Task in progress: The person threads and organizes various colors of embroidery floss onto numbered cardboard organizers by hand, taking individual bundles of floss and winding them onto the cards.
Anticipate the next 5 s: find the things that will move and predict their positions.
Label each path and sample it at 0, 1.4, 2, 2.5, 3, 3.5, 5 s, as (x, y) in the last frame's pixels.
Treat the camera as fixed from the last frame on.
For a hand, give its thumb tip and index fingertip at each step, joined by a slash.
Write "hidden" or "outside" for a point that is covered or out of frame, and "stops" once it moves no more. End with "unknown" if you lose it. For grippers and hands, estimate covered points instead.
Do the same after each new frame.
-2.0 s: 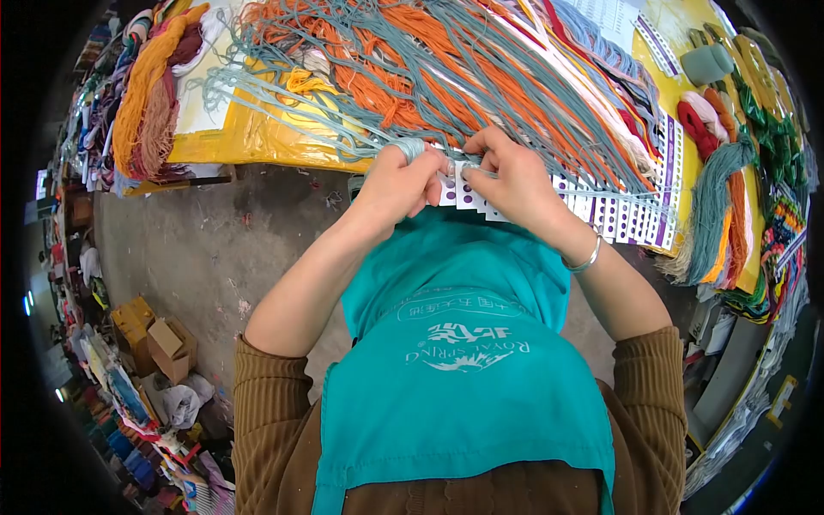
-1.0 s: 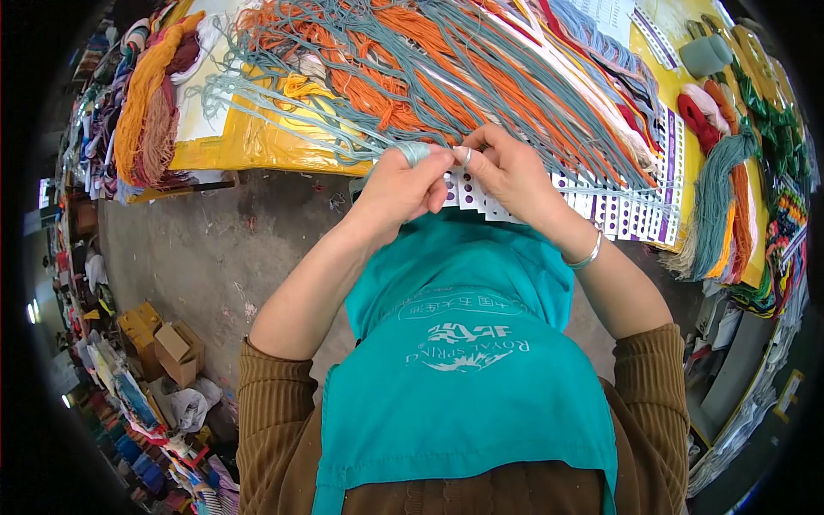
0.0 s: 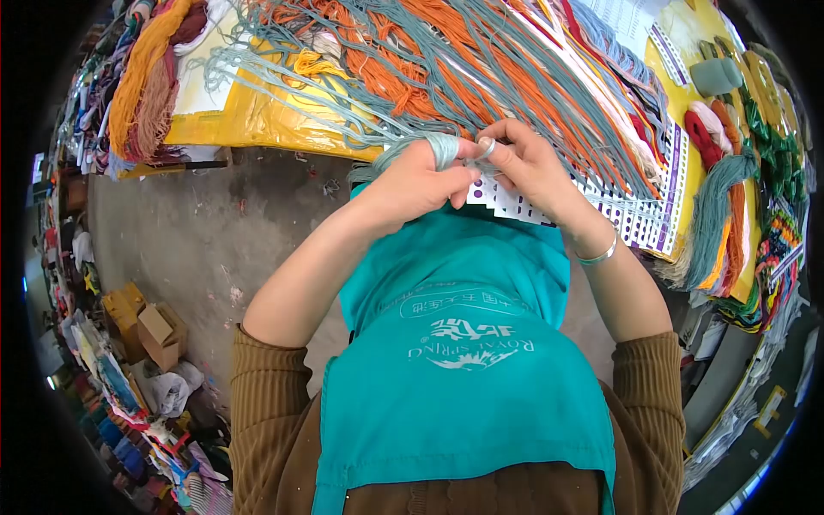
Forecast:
pale blue floss bundle: (439, 148) (404, 149) (404, 147) (430, 151) (428, 141) (446, 132) (423, 169)
pale blue floss strand: (586, 192) (497, 150) (478, 160) (571, 204) (576, 202) (577, 198) (579, 193)
row of white punched floss cards: (586, 206) (586, 206) (586, 206) (565, 205) stops
left hand: (474, 168)/(486, 170) (441, 151)/(454, 161) (444, 153)/(446, 160) (460, 166)/(458, 175) (458, 160)/(454, 161) (473, 156)/(462, 153) (468, 176)/(473, 183)
right hand: (484, 145)/(484, 146) (520, 140)/(509, 128) (498, 158)/(493, 152) (471, 208)/(475, 153) (499, 182)/(501, 148) (501, 183)/(501, 149) (470, 157)/(488, 145)

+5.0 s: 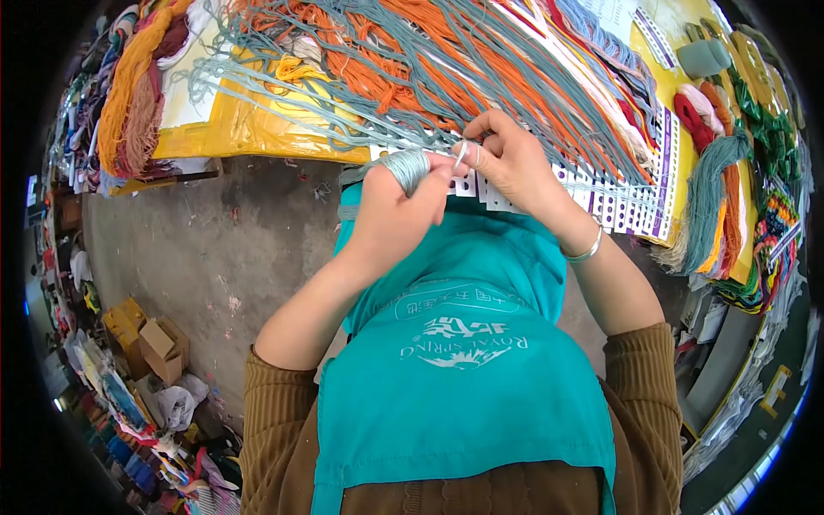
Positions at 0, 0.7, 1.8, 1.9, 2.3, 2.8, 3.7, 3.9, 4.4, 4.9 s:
pale blue floss bundle: (407, 167) (452, 146) (224, 82) (250, 86) (338, 142) (357, 157) (348, 133) (281, 134) (200, 246) (384, 178)
pale blue floss strand: (566, 183) (582, 187) (364, 81) stops
pale blue floss strand: hidden hidden hidden hidden hidden (376, 138) (393, 142) (475, 109) (734, 198) (605, 183)
left hand: (453, 171)/(459, 178) (461, 169)/(460, 159) (215, 20)/(241, 15) (230, 38)/(275, 23) (318, 97)/(384, 77) (336, 109)/(405, 101) (369, 159)/(391, 134) (242, 145)/(241, 169) (108, 267)/(108, 258) (442, 184)/(452, 172)
right hand: (455, 152)/(473, 139) (464, 164)/(469, 137) (460, 177)/(467, 136) (458, 168)/(463, 133) (365, 145)/(362, 135) (393, 147)/(393, 144) (421, 140)/(425, 148) (609, 47)/(596, 64) unknown

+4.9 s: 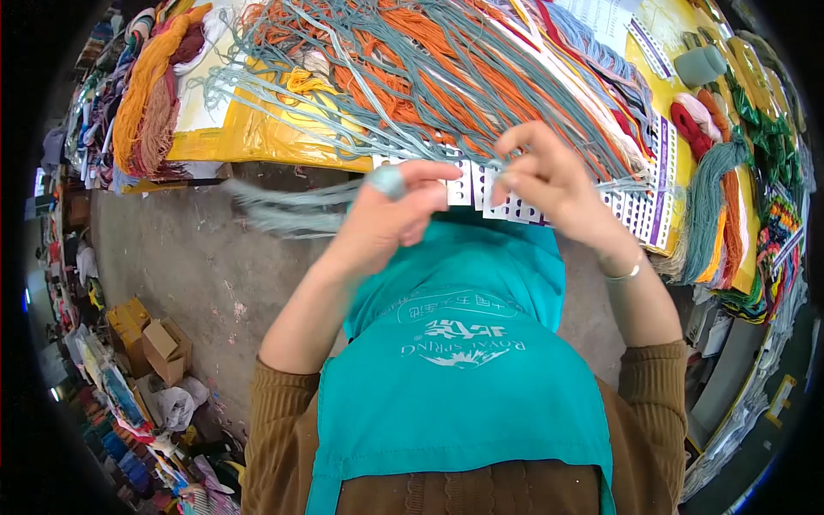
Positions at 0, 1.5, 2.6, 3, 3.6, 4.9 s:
pale blue floss bundle: (384, 183) (428, 159) (423, 161) (447, 159) (273, 142) (351, 198)
pale blue floss strand: (592, 187) (586, 194) (575, 192) (581, 190) (352, 117) (362, 102)
row of white punched floss cards: (525, 203) (525, 203) (525, 203) (525, 203) (525, 203) (530, 188)
left hand: (436, 188)/(447, 179) (468, 178)/(472, 165) (462, 176)/(463, 183) (475, 175)/(476, 182) (249, 54)/(244, 65) (388, 187)/(412, 171)
right hand: (514, 176)/(506, 152) (486, 173)/(487, 170) (468, 178)/(480, 167) (472, 163)/(483, 157) (484, 185)/(483, 157) (449, 200)/(449, 154)

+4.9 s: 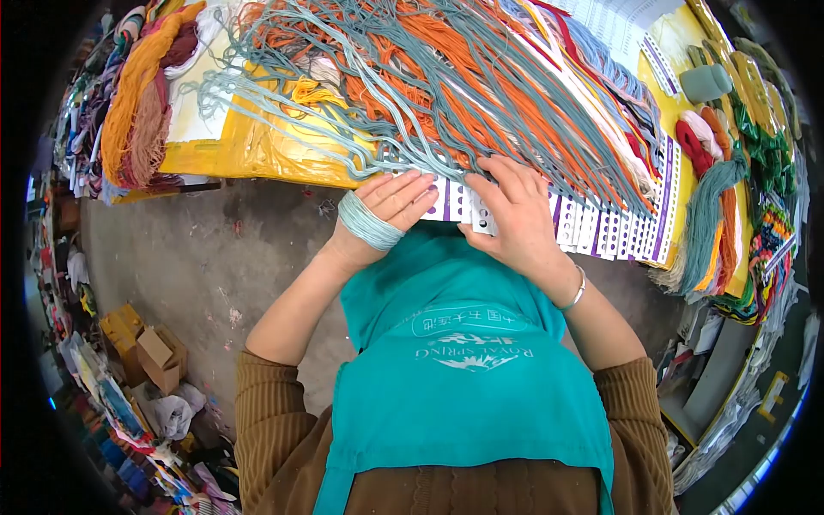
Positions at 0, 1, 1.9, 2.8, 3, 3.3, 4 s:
pale blue floss bundle: (368, 223) (430, 257) (443, 251) (309, 219) (243, 228) (203, 276) (447, 208)
pale blue floss strand: hidden hidden (471, 214) (540, 206) (616, 164) (706, 202) (609, 227)
row of white punched floss cards: (554, 219) (547, 216) (590, 228) stops
left hand: (405, 211)/(433, 196) (458, 258)/(494, 240) (431, 198)/(488, 194) (232, 192)/(236, 205) (139, 251)/(140, 265) (116, 263)/(119, 272) (500, 211)/(501, 212)
right hand: (470, 225)/(473, 181) (547, 252)/(568, 192) (497, 222)/(492, 220) (684, 156)/(674, 173) (770, 147)/(767, 150) (797, 181)/(795, 180) (521, 219)/(518, 210)

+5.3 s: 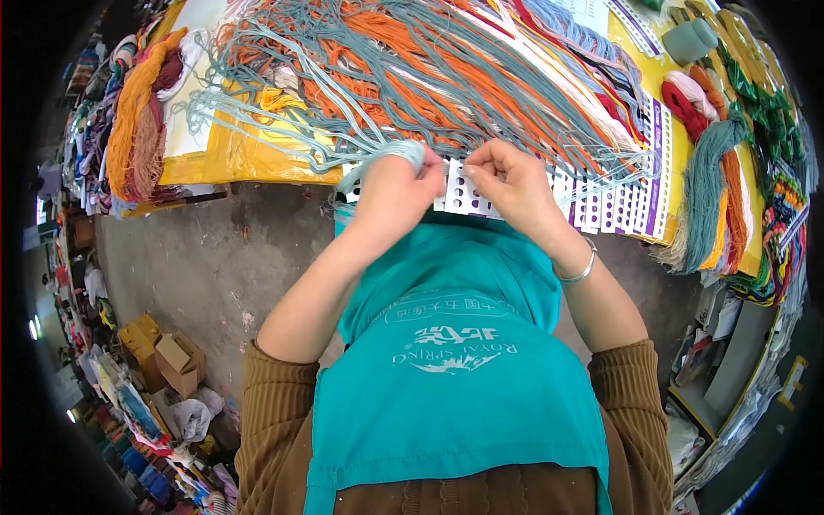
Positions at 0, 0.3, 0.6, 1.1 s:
pale blue floss bundle: (403, 153) (394, 156) (407, 164) (430, 150)
left hand: (438, 167)/(439, 171) (440, 171)/(444, 170) (452, 180)/(455, 187) (456, 162)/(455, 170)

